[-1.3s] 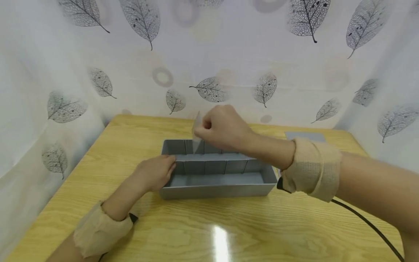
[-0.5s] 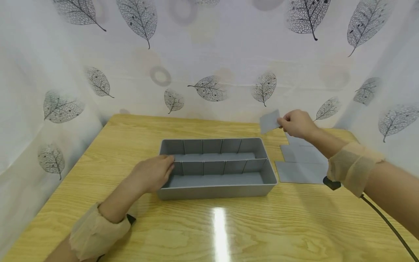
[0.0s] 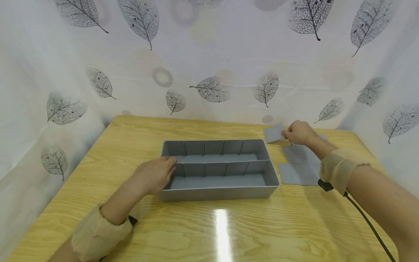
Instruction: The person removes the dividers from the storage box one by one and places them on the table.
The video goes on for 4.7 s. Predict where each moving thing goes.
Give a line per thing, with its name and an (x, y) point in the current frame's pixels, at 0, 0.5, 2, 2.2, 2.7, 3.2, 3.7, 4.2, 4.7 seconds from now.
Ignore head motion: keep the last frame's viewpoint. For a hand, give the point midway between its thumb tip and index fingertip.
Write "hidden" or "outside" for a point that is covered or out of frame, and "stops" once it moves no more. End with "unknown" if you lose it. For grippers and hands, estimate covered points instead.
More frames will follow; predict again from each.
left hand: (175, 167) (175, 168) (175, 168) (174, 168) (174, 169) (174, 169) (174, 168) (174, 162) (161, 176)
right hand: (286, 137) (285, 132) (286, 139) (285, 139) (286, 138) (286, 138) (278, 127) (233, 150) (224, 166)

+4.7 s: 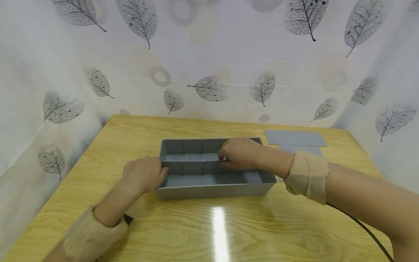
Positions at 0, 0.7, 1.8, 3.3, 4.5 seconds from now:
long ribbed gray divider: (213, 167) (213, 166) (214, 168) (214, 161) (292, 134)
left hand: (159, 174) (155, 174) (157, 174) (156, 173) (143, 169)
right hand: (222, 165) (222, 164) (194, 164) (213, 161) (297, 136)

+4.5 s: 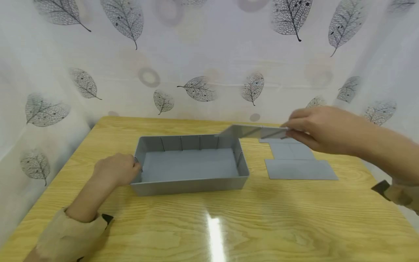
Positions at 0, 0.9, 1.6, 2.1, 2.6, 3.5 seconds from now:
long ribbed gray divider: (278, 132) (306, 206) (309, 200) (310, 196) (309, 194) (310, 191)
right hand: (283, 135) (315, 208) (309, 204) (310, 200) (312, 199) (313, 195)

